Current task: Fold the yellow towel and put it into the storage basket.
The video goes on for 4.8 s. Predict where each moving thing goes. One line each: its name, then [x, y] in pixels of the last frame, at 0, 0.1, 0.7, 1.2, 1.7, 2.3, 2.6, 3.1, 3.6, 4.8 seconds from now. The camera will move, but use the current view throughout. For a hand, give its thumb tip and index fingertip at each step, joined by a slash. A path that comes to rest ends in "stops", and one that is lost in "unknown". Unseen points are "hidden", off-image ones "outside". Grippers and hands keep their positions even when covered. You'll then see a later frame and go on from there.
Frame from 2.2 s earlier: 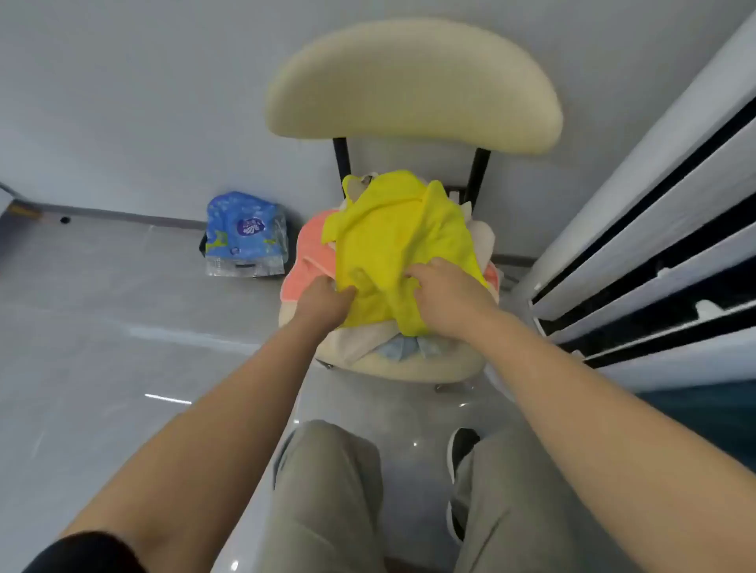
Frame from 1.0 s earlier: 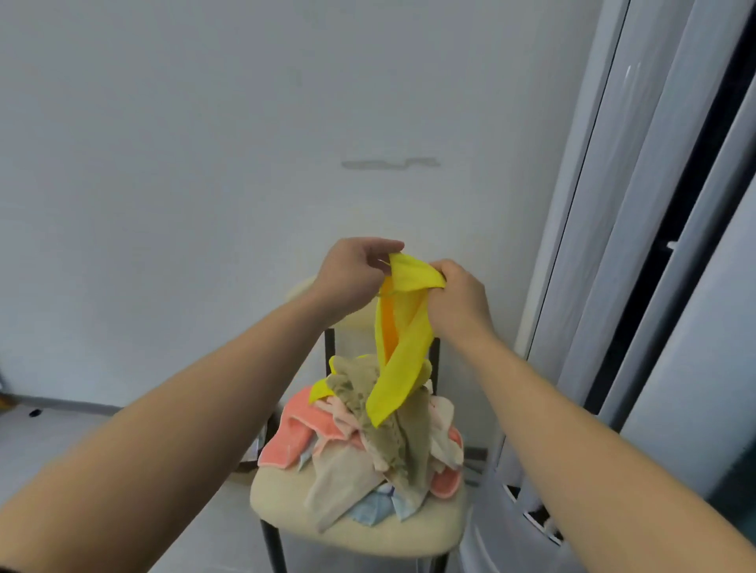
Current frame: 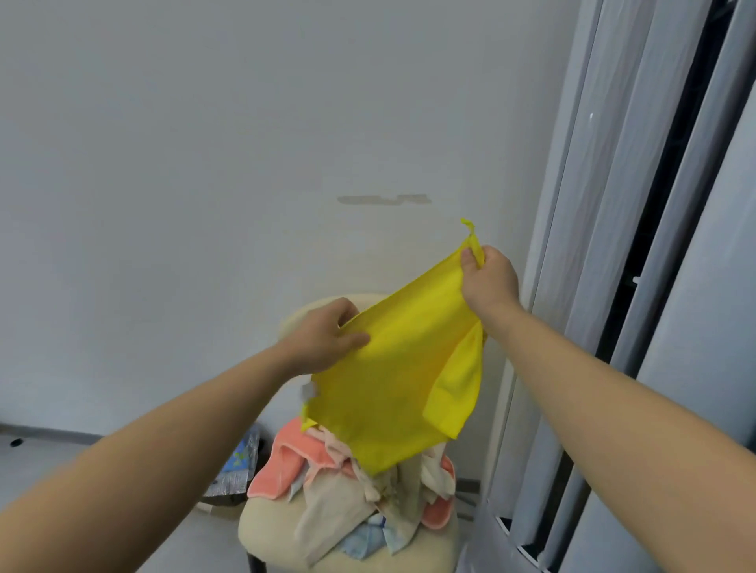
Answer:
yellow towel: [399, 369] [401, 358] [393, 369] [377, 384] [347, 393] [354, 404] [335, 381] [328, 376] [360, 360] [341, 400]
left hand: [363, 335]/[353, 328] [337, 352]/[343, 338] [294, 299]/[295, 298] [306, 306]/[307, 300] [350, 297]/[360, 296] [364, 298]/[363, 300] [326, 279]/[326, 281] [286, 279]/[290, 277] [282, 302]/[293, 284] [349, 329]/[336, 306]
right hand: [468, 247]/[469, 270] [479, 247]/[478, 269] [507, 276]/[500, 293] [453, 311]/[439, 305] [378, 312]/[381, 314] [366, 322]/[386, 334] [381, 362]/[404, 366] [392, 319]/[404, 330] [398, 287]/[396, 276] [347, 314]/[347, 317]

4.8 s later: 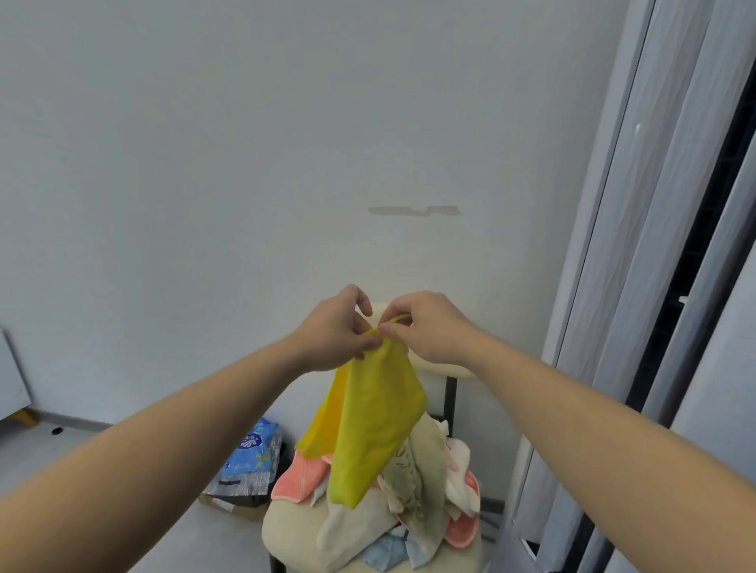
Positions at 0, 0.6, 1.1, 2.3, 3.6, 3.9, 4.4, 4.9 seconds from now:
yellow towel: [372, 408] [373, 377] [389, 369] [405, 357] [383, 358] [387, 374] [388, 340] [386, 390]
left hand: [382, 338]/[369, 314] [353, 353]/[367, 330] [354, 352]/[374, 330] [315, 351]/[316, 350] [301, 310]/[298, 319] [317, 362]/[317, 352] [307, 339]/[312, 310] [296, 384]/[317, 366]
right hand: [381, 322]/[380, 325] [446, 285]/[444, 291] [454, 293]/[441, 282] [475, 286]/[476, 288] [459, 311]/[460, 330] [457, 360]/[470, 350] [462, 349]/[465, 310] [448, 379]/[442, 376]

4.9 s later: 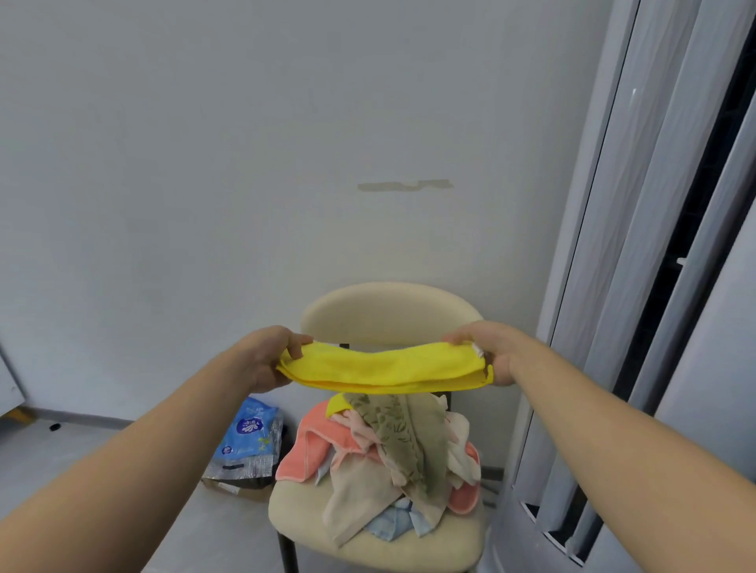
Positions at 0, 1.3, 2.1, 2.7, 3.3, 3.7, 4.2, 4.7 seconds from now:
yellow towel: [385, 367] [405, 324] [398, 306] [404, 362] [395, 389] [387, 383] [366, 362] [370, 363]
left hand: [293, 366]/[313, 348] [314, 313]/[314, 286] [283, 239]/[278, 248] [349, 292]/[342, 303] [389, 314]/[382, 335] [384, 327]/[378, 327] [362, 298]/[367, 296] [345, 293]/[351, 294]
right hand: [447, 353]/[440, 351] [488, 287]/[481, 251] [528, 232]/[514, 260] [468, 302]/[470, 321] [395, 337]/[390, 331] [424, 353]/[402, 330] [402, 373]/[410, 371] [397, 325]/[424, 332]

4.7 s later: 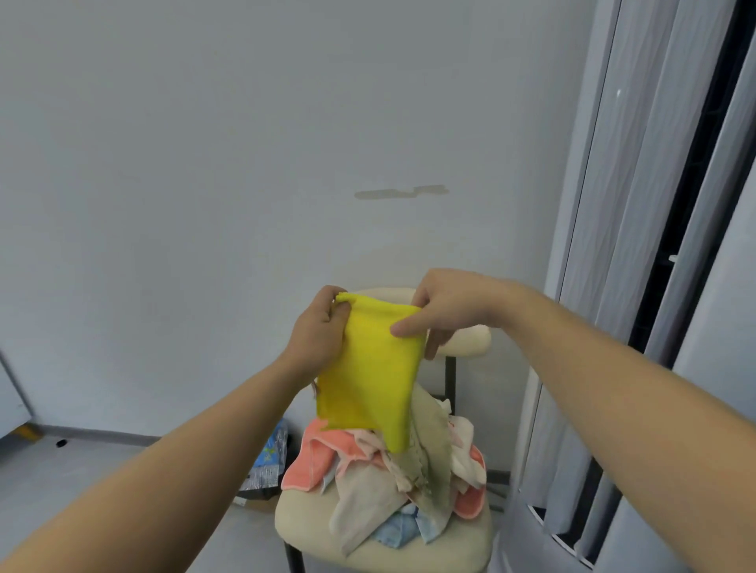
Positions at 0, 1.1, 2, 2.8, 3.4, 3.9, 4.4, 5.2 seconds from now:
yellow towel: [370, 369] [405, 340] [390, 339] [392, 359] [398, 328] [397, 375] [371, 351] [68, 199]
left hand: [344, 300]/[350, 301] [353, 318]/[358, 317] [363, 297]/[360, 308] [360, 370]/[360, 340] [360, 329]/[356, 330] [358, 370]/[358, 381] [336, 354]/[335, 354] outside
right hand: [395, 330]/[422, 336] [424, 283]/[422, 289] [438, 327]/[428, 334] [436, 373]/[427, 348] [439, 321]/[433, 319] [436, 365]/[439, 379] [406, 343]/[417, 350] [142, 195]/[147, 200]

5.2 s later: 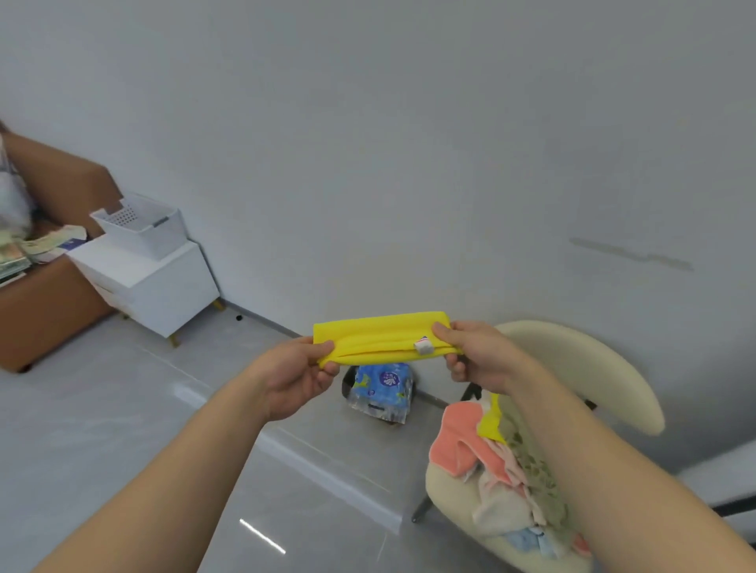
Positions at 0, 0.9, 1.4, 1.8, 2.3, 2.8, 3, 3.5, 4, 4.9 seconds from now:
yellow towel: [384, 338] [130, 257] [63, 201] [91, 185] [109, 165] [124, 187] [141, 210] [165, 236] [168, 245] [168, 248]
left hand: [336, 346]/[342, 343] [83, 266]/[92, 266] [21, 205]/[23, 205] [58, 185]/[53, 184] [94, 156]/[100, 170] [135, 181]/[137, 182] [151, 202]/[155, 209] [166, 226]/[174, 231] [174, 233]/[182, 239] [167, 237]/[182, 243]
right hand: [431, 328]/[438, 340] [174, 247]/[177, 251] [101, 191]/[102, 197] [119, 180]/[120, 186] [118, 163]/[124, 164] [104, 191]/[106, 191] [124, 211]/[125, 214] [144, 233]/[146, 236] [147, 246]/[152, 250] [139, 245]/[150, 253]

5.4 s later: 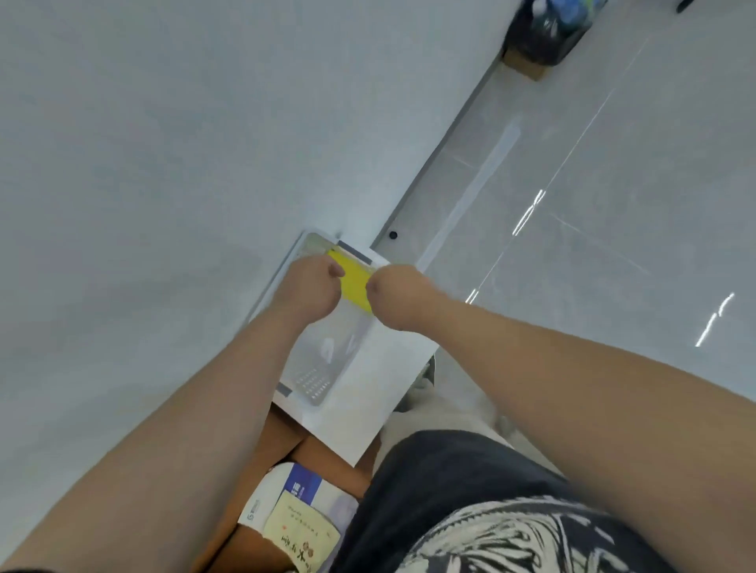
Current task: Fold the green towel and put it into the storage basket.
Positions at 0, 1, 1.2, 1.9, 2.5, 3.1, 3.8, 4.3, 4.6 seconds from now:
left hand: [330, 278]/[341, 274] outside outside outside outside outside outside outside outside
right hand: [389, 296]/[393, 309] outside unknown

